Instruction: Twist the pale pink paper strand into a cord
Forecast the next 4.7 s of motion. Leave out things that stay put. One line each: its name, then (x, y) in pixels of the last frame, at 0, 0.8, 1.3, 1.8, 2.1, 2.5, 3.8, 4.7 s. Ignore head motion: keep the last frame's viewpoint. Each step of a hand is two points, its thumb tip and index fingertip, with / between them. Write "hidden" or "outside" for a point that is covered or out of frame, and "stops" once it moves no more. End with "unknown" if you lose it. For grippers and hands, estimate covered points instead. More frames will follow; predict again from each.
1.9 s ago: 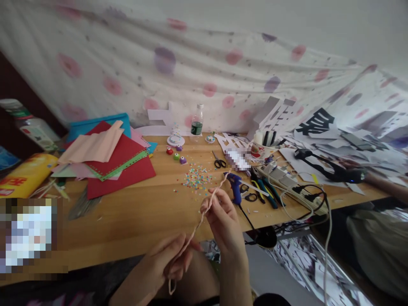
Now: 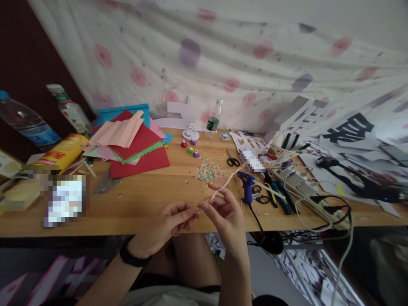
pale pink twisted paper strand: (226, 183) (224, 173) (203, 170) (202, 164) (205, 166) (216, 168) (221, 175) (174, 162)
left hand: (197, 211)/(195, 219) (197, 217)/(199, 227) (189, 213)/(188, 224) (190, 211)/(191, 218) (194, 214)/(193, 222) (199, 218)/(198, 226) (192, 214)/(195, 216) (165, 208)/(167, 208)
right hand: (203, 202)/(209, 186) (200, 204)/(211, 191) (210, 199)/(214, 186) (218, 198)/(217, 195) (223, 194)/(205, 199) (199, 205)/(196, 210) (194, 203)/(196, 205) (208, 178)/(209, 177)

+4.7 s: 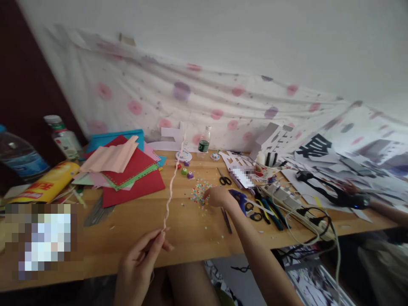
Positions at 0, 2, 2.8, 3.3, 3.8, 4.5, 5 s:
pale pink twisted paper strand: (171, 187) (199, 181) (222, 199) (214, 188) (200, 199) (224, 209) (217, 207)
left hand: (165, 235)/(166, 236) (189, 223)/(189, 226) (203, 242)/(201, 253) (200, 241)/(203, 250) (201, 244)/(201, 251) (205, 256)/(208, 260) (199, 246)/(204, 263)
right hand: (203, 199)/(204, 198) (292, 229)/(300, 216) (205, 229)/(203, 229) (210, 221)/(201, 229) (204, 224)/(194, 223) (208, 241)/(208, 240) (203, 233)/(199, 235)

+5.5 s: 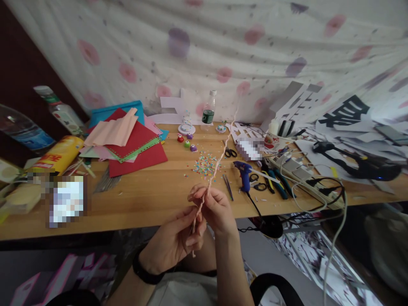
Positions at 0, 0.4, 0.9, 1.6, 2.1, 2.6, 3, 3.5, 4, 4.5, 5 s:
pale pink twisted paper strand: (216, 168) (219, 167) (228, 172) (234, 176) (228, 170) (236, 180) (226, 176) (239, 185) (238, 189) (244, 188) (241, 182)
left hand: (196, 211)/(199, 221) (198, 211)/(203, 217) (205, 221)/(203, 232) (197, 223)/(195, 232) (190, 223)/(189, 238) (192, 220)/(190, 236) (188, 217)/(190, 231) (193, 218)/(194, 235) (194, 219)/(196, 229) (191, 218)/(193, 226) (190, 221)/(194, 226)
right hand: (206, 194)/(197, 197) (208, 195)/(199, 203) (217, 193)/(211, 202) (217, 192)/(214, 197) (215, 192)/(207, 189) (218, 191)/(217, 196) (211, 191)/(208, 189) (228, 190)/(223, 195) (222, 197)/(216, 198) (235, 192)/(226, 195) (228, 190)/(223, 194)

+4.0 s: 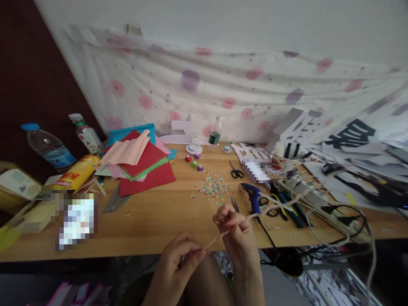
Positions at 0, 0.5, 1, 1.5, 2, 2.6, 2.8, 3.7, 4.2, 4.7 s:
pale pink twisted paper strand: (249, 218) (255, 217) (252, 210) (252, 212) (251, 218) (249, 222) (249, 225) (245, 223) (247, 215) (255, 219)
left hand: (204, 249)/(205, 261) (200, 248)/(203, 258) (200, 251)/(203, 258) (200, 249)/(204, 261) (202, 258)/(205, 267) (201, 267)/(205, 282) (206, 288)/(209, 302) (200, 284)/(201, 297) (192, 268)/(194, 267) (203, 271)/(203, 284)
right hand: (233, 227)/(227, 227) (247, 221)/(237, 224) (239, 219)/(234, 222) (245, 216)/(236, 212) (254, 216)/(248, 221) (250, 218)/(243, 218) (252, 220)/(245, 225) (248, 220)/(243, 221) (246, 214)/(242, 219) (261, 223)/(249, 210)

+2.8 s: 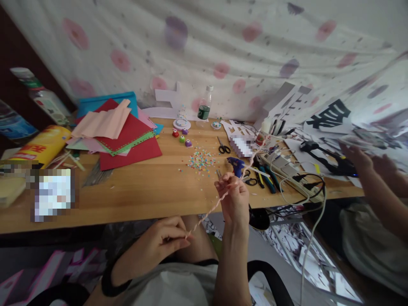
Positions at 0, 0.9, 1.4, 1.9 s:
left hand: (190, 239)/(193, 249) (184, 236)/(186, 246) (177, 226)/(180, 225) (188, 227)/(188, 237)
right hand: (234, 182)/(227, 188) (230, 183)/(226, 185) (229, 178)/(225, 183) (242, 184)/(232, 175)

